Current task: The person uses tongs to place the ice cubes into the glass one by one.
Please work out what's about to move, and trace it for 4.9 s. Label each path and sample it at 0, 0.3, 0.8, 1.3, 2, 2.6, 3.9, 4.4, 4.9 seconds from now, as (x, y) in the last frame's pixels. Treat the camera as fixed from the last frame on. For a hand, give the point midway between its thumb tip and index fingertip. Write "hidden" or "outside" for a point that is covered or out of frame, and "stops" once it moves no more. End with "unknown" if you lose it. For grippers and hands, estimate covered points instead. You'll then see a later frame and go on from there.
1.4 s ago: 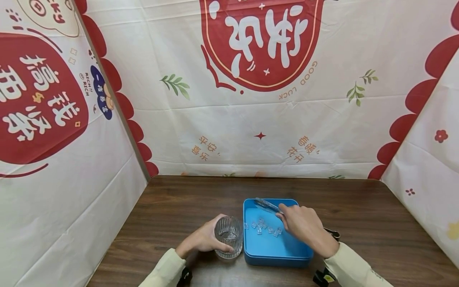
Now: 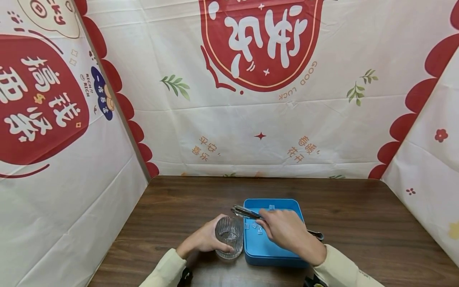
metal tongs: (253, 215) (251, 217) (250, 220) (249, 221) (250, 223) (255, 221) (274, 213) (273, 217) (271, 219)
clear ice cube: (237, 212) (234, 214) (232, 217) (232, 219) (230, 236) (230, 236) hidden hidden hidden
right hand: (268, 224) (265, 226) (263, 227) (263, 229) (262, 231) (266, 226) (285, 218) (284, 219) (281, 223)

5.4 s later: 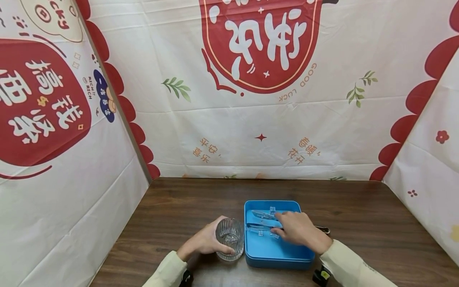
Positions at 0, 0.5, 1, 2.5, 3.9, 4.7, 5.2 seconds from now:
metal tongs: (270, 221) (268, 222) (267, 222) (268, 218) (268, 218) (271, 212) (272, 210)
clear ice cube: (256, 228) (256, 228) (256, 228) (254, 219) (254, 218) (256, 212) (257, 210)
right hand: (280, 224) (278, 223) (278, 227) (280, 222) (279, 220) (282, 217) (284, 214)

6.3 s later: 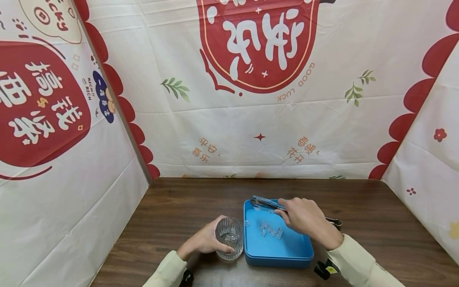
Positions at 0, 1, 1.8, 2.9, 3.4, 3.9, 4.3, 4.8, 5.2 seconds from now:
metal tongs: (273, 205) (257, 208) (246, 215) (244, 221) (247, 220) (256, 217) (265, 212) (275, 214) (272, 218)
clear ice cube: (257, 207) (240, 210) (228, 218) (229, 235) (229, 235) hidden hidden hidden hidden
right hand: (285, 211) (270, 215) (260, 223) (256, 227) (256, 221) (265, 217) (277, 214) (286, 216) (283, 219)

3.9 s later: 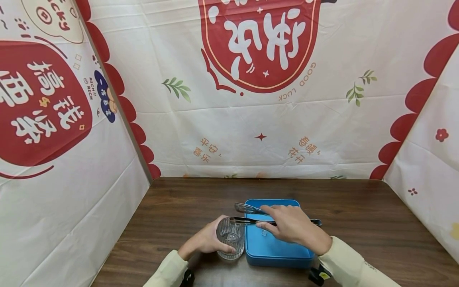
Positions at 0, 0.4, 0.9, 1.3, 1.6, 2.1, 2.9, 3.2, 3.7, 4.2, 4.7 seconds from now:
metal tongs: (257, 217) (266, 212) (276, 214) (273, 218) (270, 219) (268, 222) (267, 225) (269, 224) (272, 216) (274, 214) (275, 212)
clear ice cube: (248, 223) (248, 223) (248, 223) (248, 223) (248, 223) (248, 223) (249, 227) (249, 225) (252, 218) (252, 215) (252, 212)
right hand: (266, 217) (278, 214) (287, 216) (284, 219) (280, 219) (279, 223) (282, 229) (285, 228) (287, 222) (290, 220) (291, 218)

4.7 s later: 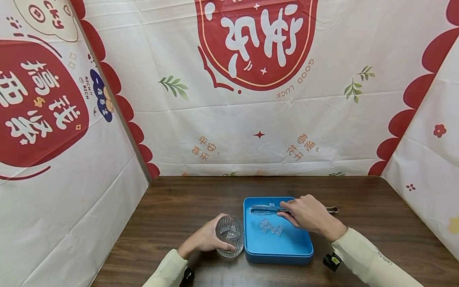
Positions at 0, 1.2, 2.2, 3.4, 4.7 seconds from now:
metal tongs: (274, 210) (277, 207) (262, 209) (252, 214) (262, 211)
clear ice cube: (251, 210) (251, 206) (235, 211) (230, 217) (228, 235)
right hand: (290, 215) (295, 213) (279, 215) (269, 220) (271, 209)

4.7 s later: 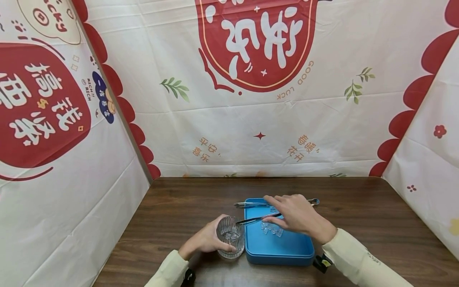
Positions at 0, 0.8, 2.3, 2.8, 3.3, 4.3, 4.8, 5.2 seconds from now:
metal tongs: (263, 212) (276, 211) (280, 212) (277, 213) (277, 212) (277, 205) (275, 204) (273, 204)
clear ice cube: (265, 224) (265, 224) (265, 224) (262, 220) (262, 217) (260, 209) (258, 208) (256, 208)
right hand: (271, 210) (286, 211) (293, 213) (290, 215) (291, 215) (291, 208) (287, 206) (287, 207)

